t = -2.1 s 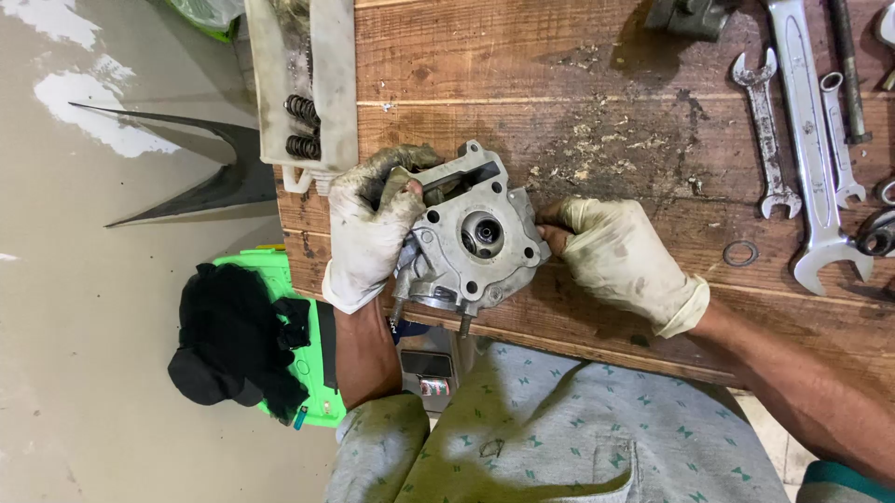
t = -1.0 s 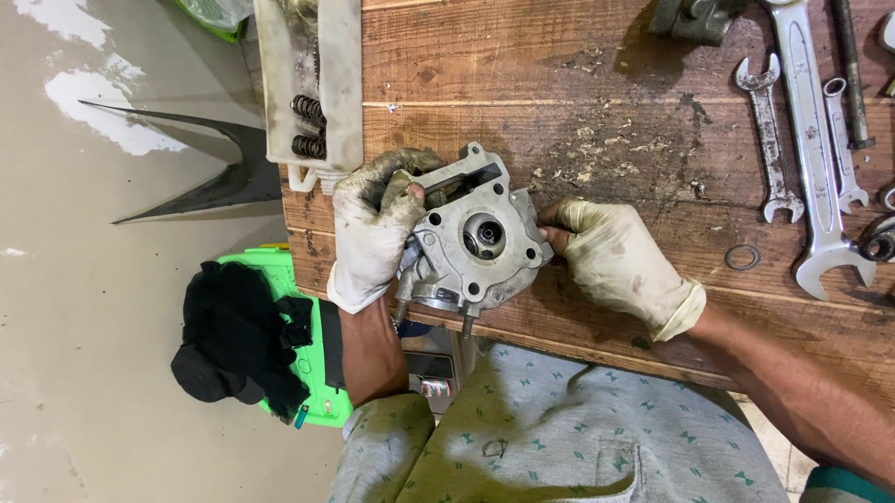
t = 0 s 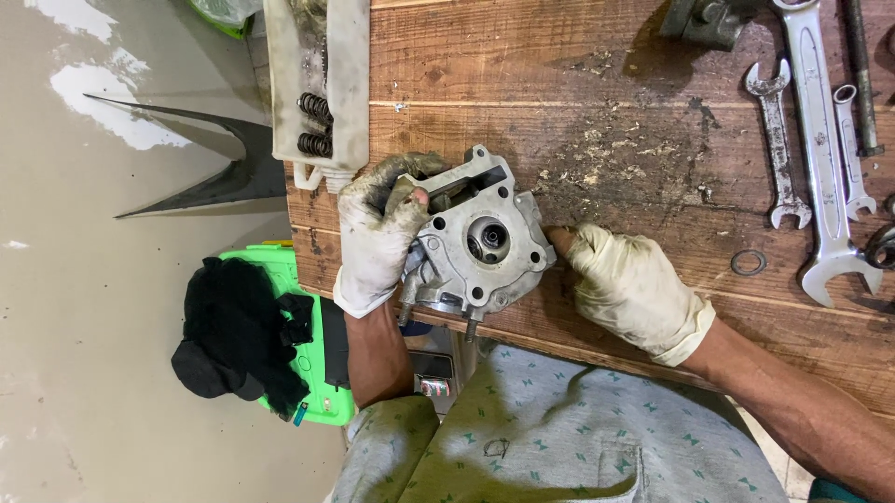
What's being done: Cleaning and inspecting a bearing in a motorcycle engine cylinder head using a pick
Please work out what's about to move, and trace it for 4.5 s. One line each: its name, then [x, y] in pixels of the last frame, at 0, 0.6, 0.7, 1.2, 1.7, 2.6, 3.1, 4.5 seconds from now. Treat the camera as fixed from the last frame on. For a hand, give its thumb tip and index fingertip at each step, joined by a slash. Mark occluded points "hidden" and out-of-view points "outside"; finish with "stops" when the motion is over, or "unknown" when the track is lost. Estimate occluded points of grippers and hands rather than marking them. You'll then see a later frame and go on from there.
grey aluminium cylinder head: [477, 240] [463, 237] [464, 239] [467, 240] [459, 244] [467, 248] [475, 246] [480, 246]
left hand: [439, 177]/[437, 163] [421, 176]/[421, 180] [427, 177]/[425, 163] [427, 177]/[424, 157] [402, 193]/[398, 176] [423, 191]/[425, 175] [433, 183]/[430, 165] [438, 180]/[431, 181]
right hand: [576, 257]/[553, 239] [566, 245]/[545, 220] [559, 242]/[542, 224] [556, 226]/[540, 215] [561, 246]/[540, 228] [555, 235]/[542, 221] [553, 236]/[537, 223] [564, 246]/[555, 230]

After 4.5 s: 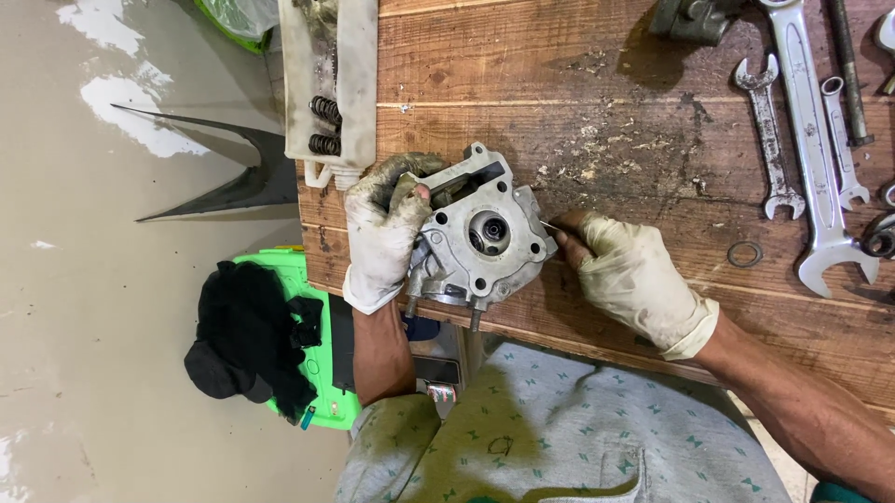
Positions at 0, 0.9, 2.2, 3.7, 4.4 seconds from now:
thin brass-handled wire pick: [554, 229] [552, 230] [556, 237] [553, 230] [606, 210]
left hand: [439, 169]/[433, 171] [444, 174]/[443, 166] [438, 185]/[435, 169] [439, 190]/[439, 169] [416, 219]/[433, 195]
right hand: [564, 239]/[555, 225] [556, 237]/[544, 231] [563, 248]/[544, 238] [559, 233]/[559, 235] [614, 216]/[602, 206]

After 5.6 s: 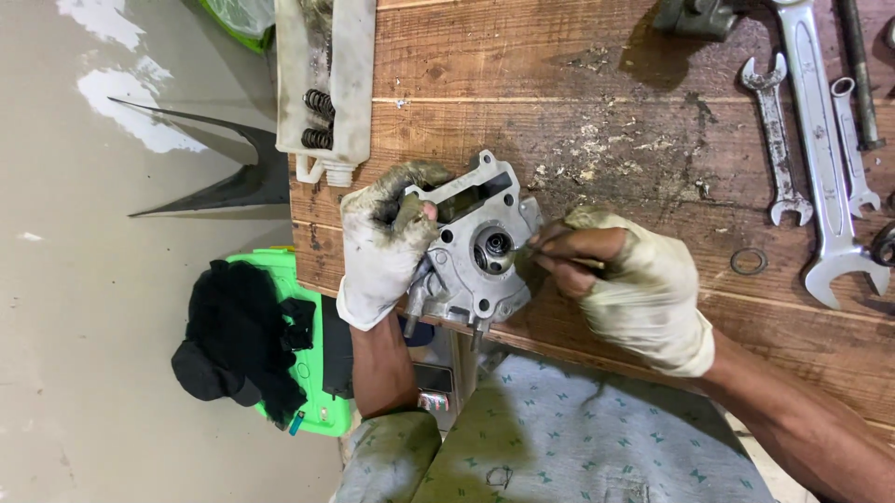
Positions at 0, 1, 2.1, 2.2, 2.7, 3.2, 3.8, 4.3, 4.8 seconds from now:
thin brass-handled wire pick: [566, 260] [541, 249] [525, 261] [524, 260] [498, 244] [527, 258] [520, 255] [507, 239] [509, 244]
left hand: [436, 204]/[443, 176] [446, 189]/[444, 173] [444, 199]/[443, 181] [440, 201]/[440, 181] [442, 194]/[445, 177] [440, 198]/[444, 183] [440, 201]/[441, 183] [444, 197]/[449, 183] [450, 197]/[449, 182]
right hand: [548, 264]/[543, 252] [523, 235]/[516, 233] [517, 265]/[513, 240] [511, 254]/[508, 239] [513, 256]/[501, 227] [521, 259]/[511, 249] [517, 251]/[512, 244] [506, 254]/[506, 246] [519, 265]/[512, 255]

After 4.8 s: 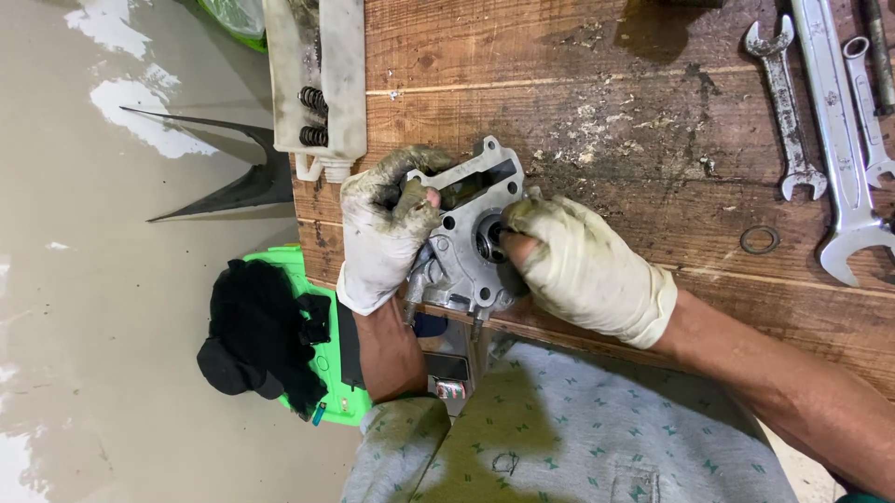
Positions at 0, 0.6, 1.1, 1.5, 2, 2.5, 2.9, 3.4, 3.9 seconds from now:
grey aluminium cylinder head: [473, 233] [477, 234] [477, 238] [462, 252] [451, 251] [444, 252] [454, 255] [459, 255] [464, 257]
thin brass-handled wire pick: [506, 231] [514, 234] [628, 167] [609, 174] [599, 175] [593, 175] [580, 215] [531, 270] [533, 273]
left hand: [442, 185]/[441, 170] [443, 185]/[446, 170] [429, 196]/[428, 177] [414, 227]/[415, 196] [401, 251]/[395, 195] [387, 239]/[415, 202] [405, 237]/[422, 200] [418, 236]/[432, 195] [422, 232]/[437, 196]
right hand: [517, 251]/[510, 242] [527, 243]/[514, 240] [596, 154]/[613, 151] [578, 164]/[592, 162] [569, 169]/[582, 164] [572, 170]/[581, 163] [544, 212]/[573, 205] [506, 266]/[508, 255] [505, 270]/[517, 260]

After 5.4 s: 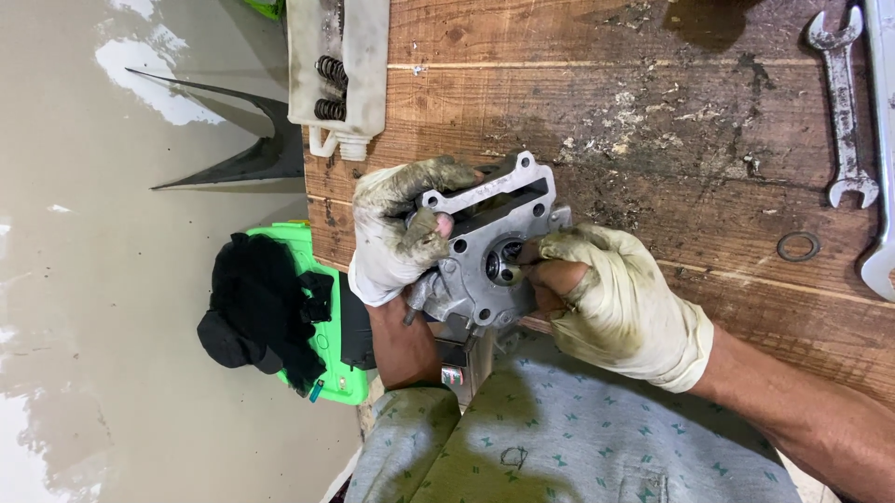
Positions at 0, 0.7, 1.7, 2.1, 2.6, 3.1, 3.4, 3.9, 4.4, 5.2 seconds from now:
grey aluminium cylinder head: [491, 247] [491, 246] [493, 246] [497, 247] [497, 245] [500, 244] [508, 239] [503, 249] [480, 252] [494, 260]
thin brass-handled wire pick: [537, 277] [549, 256] [524, 261] [527, 261] [525, 260] [563, 255] [680, 215] [656, 180] [636, 176] [626, 175]
left hand: [453, 216]/[467, 178] [454, 215]/[465, 177] [459, 218]/[469, 176] [464, 217]/[473, 177] [466, 211]/[476, 175] [467, 201]/[476, 176] [473, 194]/[476, 161] [458, 213]/[467, 178] [426, 231]/[452, 191] [426, 279]/[389, 246]
right hand: [536, 277]/[557, 308] [530, 263]/[546, 255] [521, 314]/[526, 275] [541, 291]/[532, 276] [538, 292]/[528, 273] [544, 250]/[561, 251] [637, 192]/[656, 188] [614, 169]/[645, 163] [606, 168]/[630, 157] [597, 172]/[618, 161]

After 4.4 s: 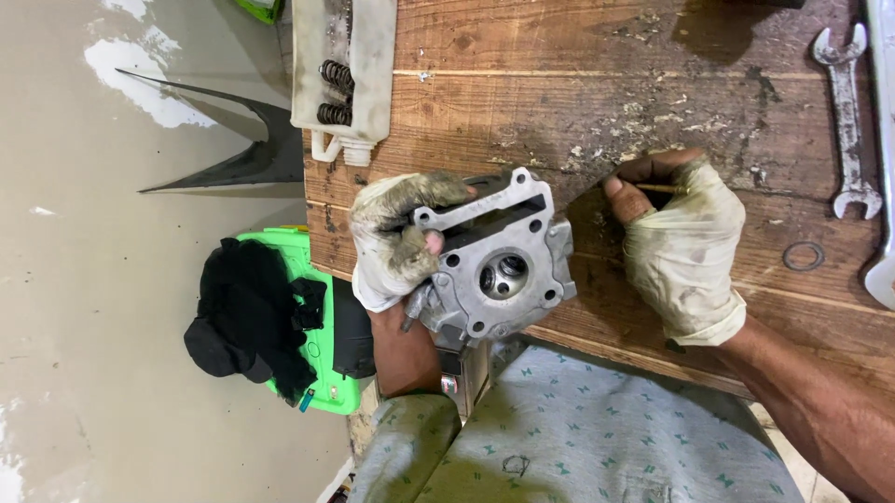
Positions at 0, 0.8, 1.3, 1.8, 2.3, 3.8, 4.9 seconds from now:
grey aluminium cylinder head: [494, 261] [498, 269] [495, 273] [496, 278] [494, 278] [499, 233] [522, 226]
thin brass-handled wire pick: [649, 187] [640, 188] [649, 139] [736, 85] hidden [759, 132] [759, 132]
left hand: [441, 240]/[464, 199] [429, 288]/[391, 253] [446, 250]/[473, 204] [450, 246]/[466, 201] [445, 245]/[462, 197] [487, 150]/[493, 137] [460, 235]/[381, 152]
right hand: [614, 179]/[639, 168] [605, 182]/[626, 172] [639, 156]/[662, 114] [766, 152]/[761, 136] [719, 160]/[764, 119] [561, 275]/[543, 233] [606, 217]/[593, 177]

